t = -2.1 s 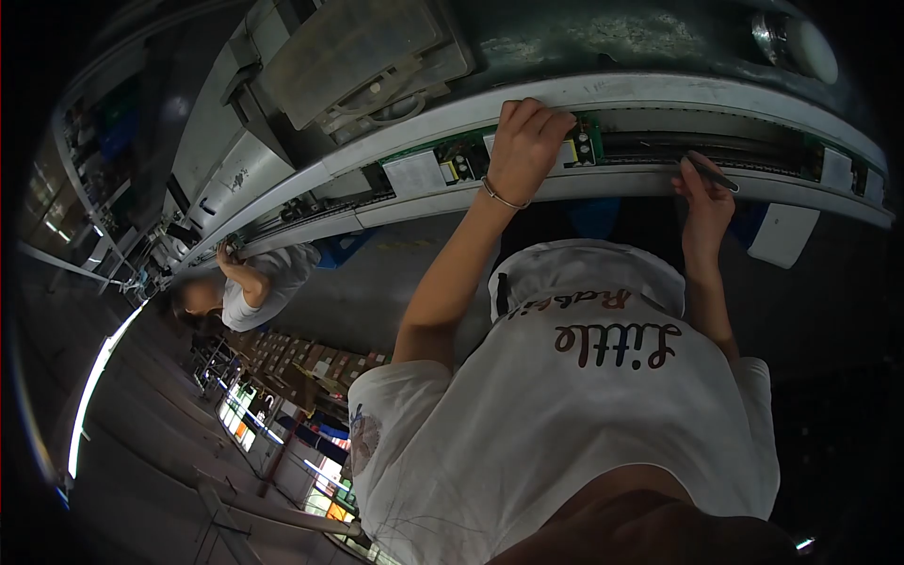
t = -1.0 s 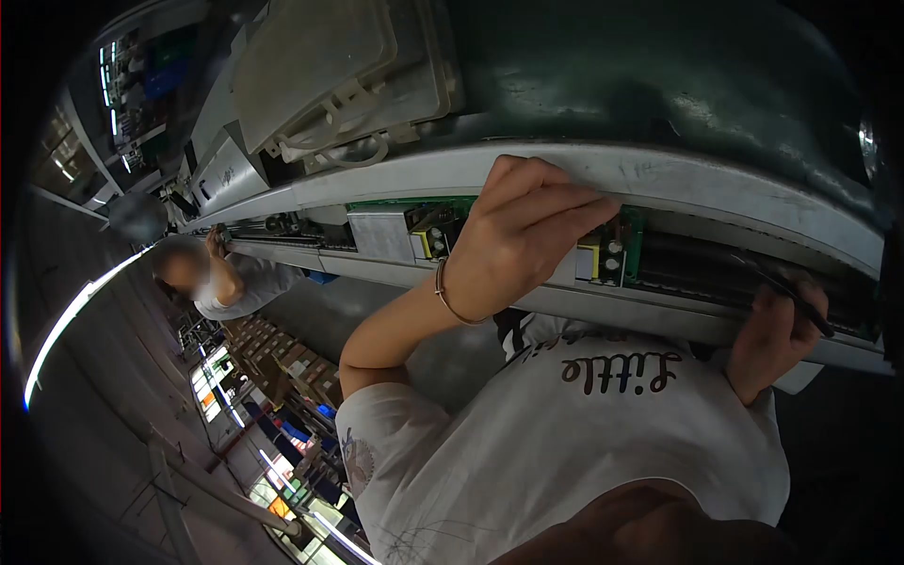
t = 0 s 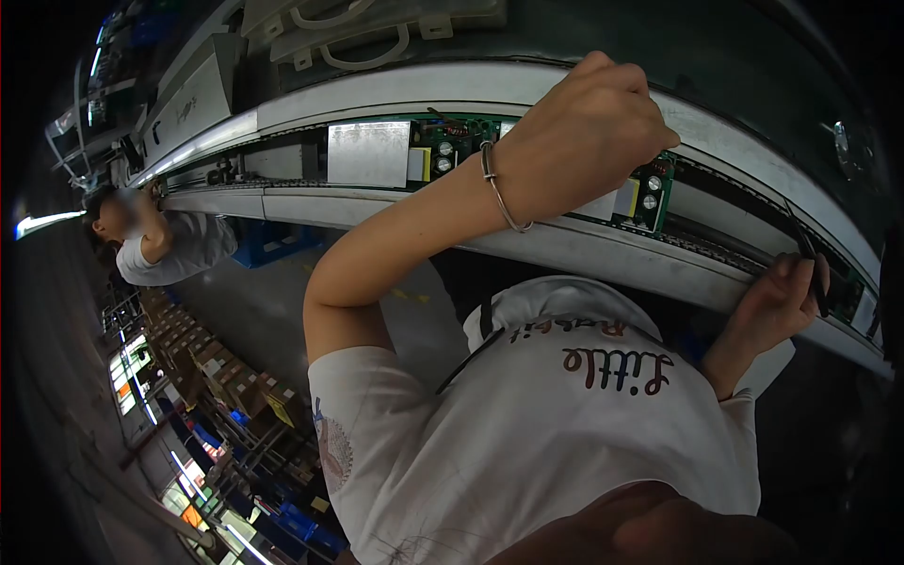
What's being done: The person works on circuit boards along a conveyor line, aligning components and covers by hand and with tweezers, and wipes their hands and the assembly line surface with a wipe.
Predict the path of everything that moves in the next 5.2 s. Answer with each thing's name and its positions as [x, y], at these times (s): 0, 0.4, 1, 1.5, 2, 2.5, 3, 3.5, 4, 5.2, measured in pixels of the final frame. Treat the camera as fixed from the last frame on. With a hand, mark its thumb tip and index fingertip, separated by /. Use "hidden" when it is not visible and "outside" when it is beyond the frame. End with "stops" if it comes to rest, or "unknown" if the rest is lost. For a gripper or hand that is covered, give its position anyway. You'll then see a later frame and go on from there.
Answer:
black tweezers: [808, 253] [810, 255] [804, 249] [800, 244] [799, 251] [794, 247] [793, 247] [790, 245] [796, 243] [752, 211]
green circuit board with metal cover: [596, 188] [596, 188] [596, 188] [596, 188] [596, 188] [596, 188] [596, 188] [596, 188] [596, 188] [631, 183]
left hand: [645, 150]/[663, 143] [649, 155]/[644, 156] [655, 148]/[648, 152] [672, 135]/[673, 138] [675, 147]/[680, 152] [672, 155]/[685, 155] [676, 160]/[694, 146] [680, 165]/[690, 157] [683, 166]/[694, 157] [663, 265]/[692, 253]
right hand: [805, 268]/[809, 250] [806, 267]/[812, 251] [801, 263]/[803, 251] [798, 260]/[804, 246] [799, 264]/[803, 248] [792, 262]/[802, 240] [791, 261]/[800, 242] [788, 259]/[799, 240] [791, 259]/[802, 238] [712, 221]/[719, 204]

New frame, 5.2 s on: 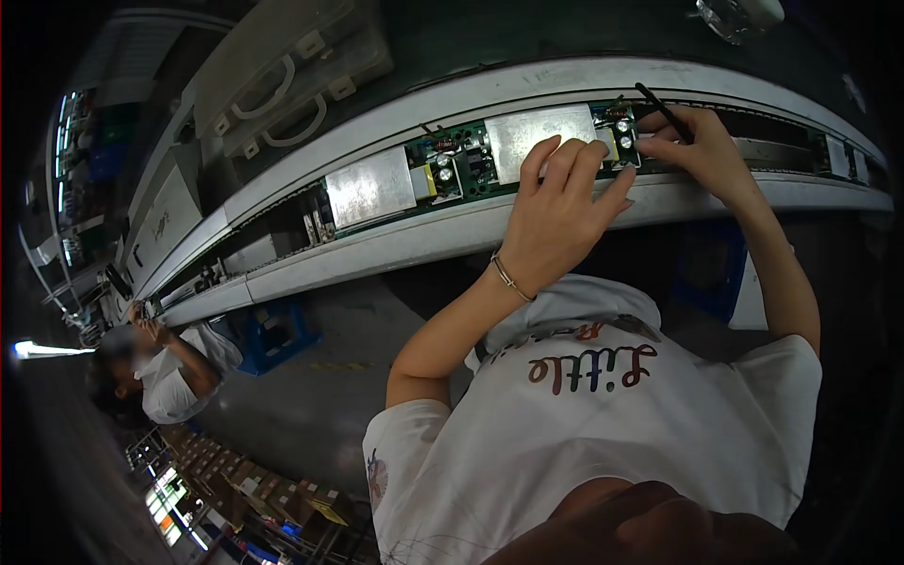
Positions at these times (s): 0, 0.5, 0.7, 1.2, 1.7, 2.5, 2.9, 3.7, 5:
black tweezers: [670, 117] [672, 122] [675, 130] [672, 135] [693, 123] [706, 118] [702, 106] [614, 52] [707, 150]
green circuit board with metal cover: [549, 143] [552, 145] [549, 151] [552, 152] [564, 166] [597, 178] [611, 177] [624, 147] [651, 139]
left hand: [614, 202]/[631, 175] [618, 206]/[611, 141] [603, 196]/[578, 127] [587, 188]/[580, 128] [578, 192]/[558, 149] [576, 177]/[579, 148] [584, 172]/[589, 146] [596, 196]/[591, 144] [474, 241]/[459, 223]
right hand: [639, 144]/[642, 130] [642, 148]/[651, 124] [648, 154]/[648, 141] [657, 158]/[648, 139] [668, 153]/[654, 118] [689, 152]/[684, 130] [687, 130]/[690, 126] [614, 113]/[620, 85] [741, 119]/[703, 123]

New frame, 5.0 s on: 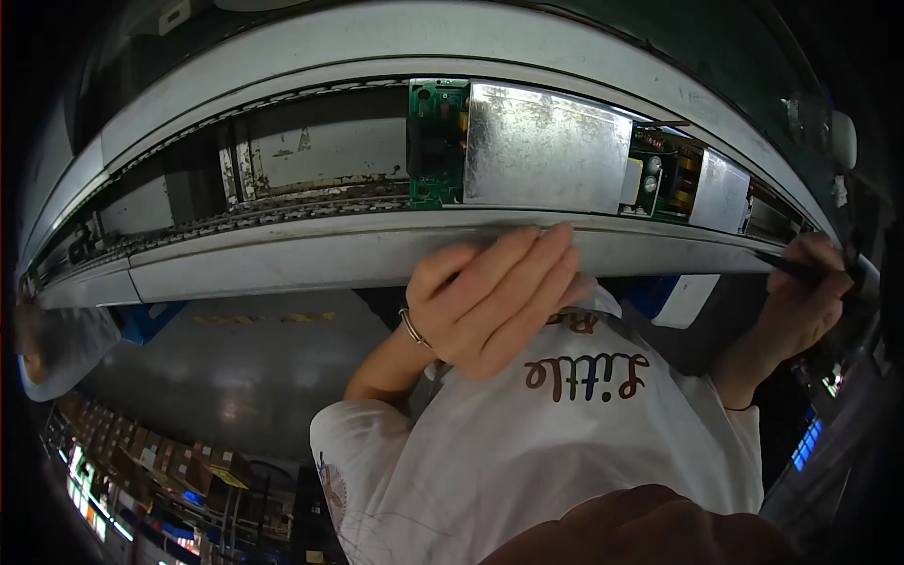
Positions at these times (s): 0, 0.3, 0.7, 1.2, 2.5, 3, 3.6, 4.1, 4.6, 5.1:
black tweezers: [794, 270] [772, 246] [761, 259] [755, 284] hidden hidden hidden hidden hidden hidden
left hand: [563, 274]/[565, 252] [556, 271]/[558, 254] [539, 252]/[547, 242] [538, 252]/[551, 246] [563, 244]/[582, 229] [571, 247]/[599, 238] [575, 244]/[600, 234] [649, 260]/[683, 258] [708, 256]/[736, 229] [714, 250]/[742, 225]
right hand: [831, 276]/[802, 250] [746, 227]/[761, 221] [727, 233]/[748, 224] [726, 256]/[747, 251] [759, 190]/[758, 170] [756, 193]/[752, 173] [754, 190]/[748, 172] [756, 191]/[748, 172] stops

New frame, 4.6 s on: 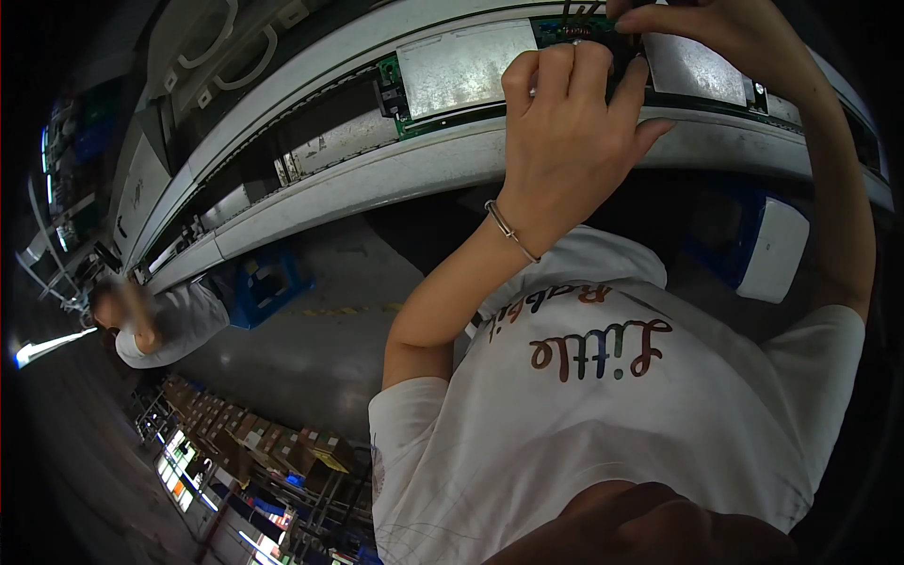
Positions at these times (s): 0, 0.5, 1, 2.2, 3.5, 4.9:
black tweezers: hidden hidden hidden [823, 84] [677, 149] [621, 150]
left hand: [651, 125]/[636, 69] [653, 115]/[639, 60] [657, 114]/[642, 66] [643, 80]/[648, 41] [567, 89]/[572, 44] [545, 94]/[553, 48]
right hand: [661, 19]/[639, 8] [667, 17]/[645, 7] [672, 18]/[651, 10] [792, 78]/[774, 56] [684, 141]/[732, 153] [662, 150]/[670, 129]

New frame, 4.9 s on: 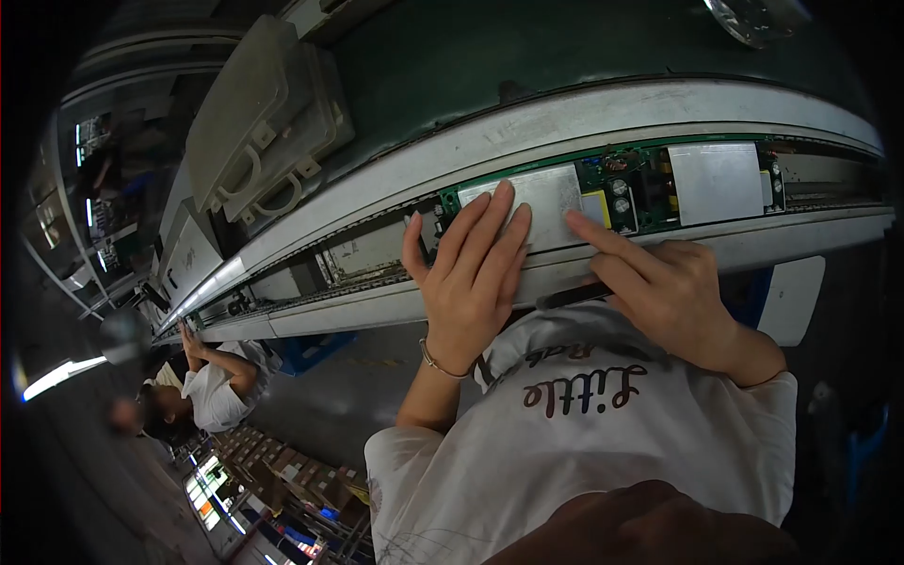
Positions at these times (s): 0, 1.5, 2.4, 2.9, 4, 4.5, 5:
black tweezers: [579, 294] hidden hidden hidden [790, 233] [685, 259] [681, 236]
green circuit board with metal cover: [715, 181] hidden hidden hidden [764, 158] stops
green circuit board with metal cover: [528, 210] [564, 193] [541, 191] [581, 201] [601, 198] [614, 198] [623, 189]
left hand: [518, 247]/[520, 209] [550, 277]/[518, 214] [548, 270]/[512, 233] [556, 290]/[523, 243] [726, 261]/[739, 233] [592, 253]/[594, 209] [596, 242]/[600, 209]
right hand: [621, 284]/[622, 273] [733, 193]/[716, 153] [702, 198]/[694, 164] [746, 188]/[742, 154] [776, 217]/[775, 190] [663, 236]/[665, 211] [660, 221]/[661, 198]

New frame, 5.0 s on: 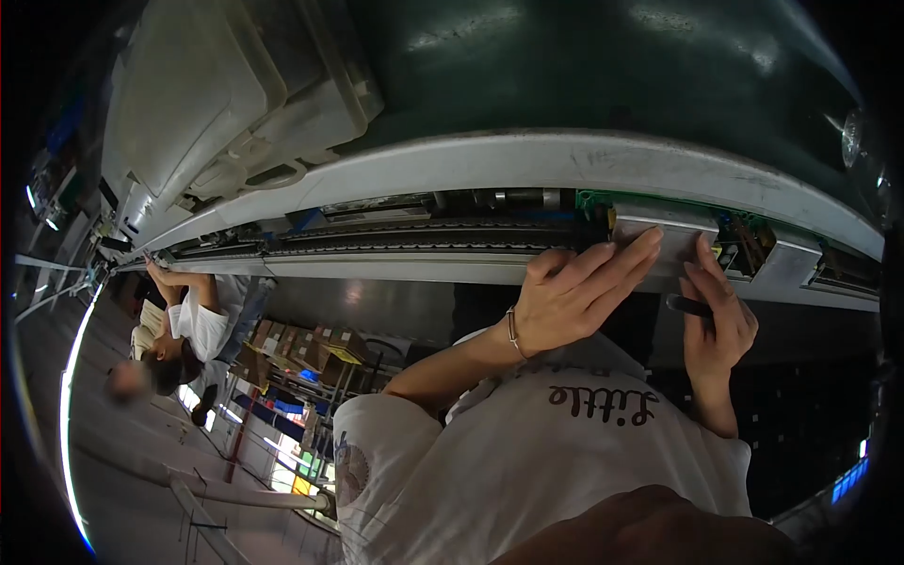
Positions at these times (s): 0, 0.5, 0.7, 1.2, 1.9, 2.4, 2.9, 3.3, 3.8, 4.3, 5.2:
black tweezers: [692, 307] [720, 264] [707, 223] [703, 193] [702, 189] [704, 194] [708, 197] [717, 207] [763, 198] [771, 203] [787, 288]
green circuit board with metal cover: [665, 234] [653, 244] [650, 244] [659, 244] [675, 244] [677, 244] [678, 242] [682, 248] [700, 247] [704, 248] [716, 254]
left hand: [626, 269]/[641, 251] [590, 278]/[551, 221] [615, 285]/[569, 210] [623, 261]/[593, 199] [649, 241]/[626, 192] [656, 248]/[636, 194] [660, 242]/[646, 216] [663, 243]/[646, 215] [674, 253]/[664, 217] [678, 248]/[669, 211] [645, 249]/[641, 207]
right hand: [683, 278]/[693, 267] [691, 240]/[703, 219] [670, 220]/[681, 198] [668, 221]/[681, 210] [672, 223]/[682, 205] [676, 225]/[686, 204] [681, 224]/[694, 209] [684, 230]/[701, 209] [746, 236]/[765, 210] [751, 247]/[773, 201] [754, 279]/[761, 274]

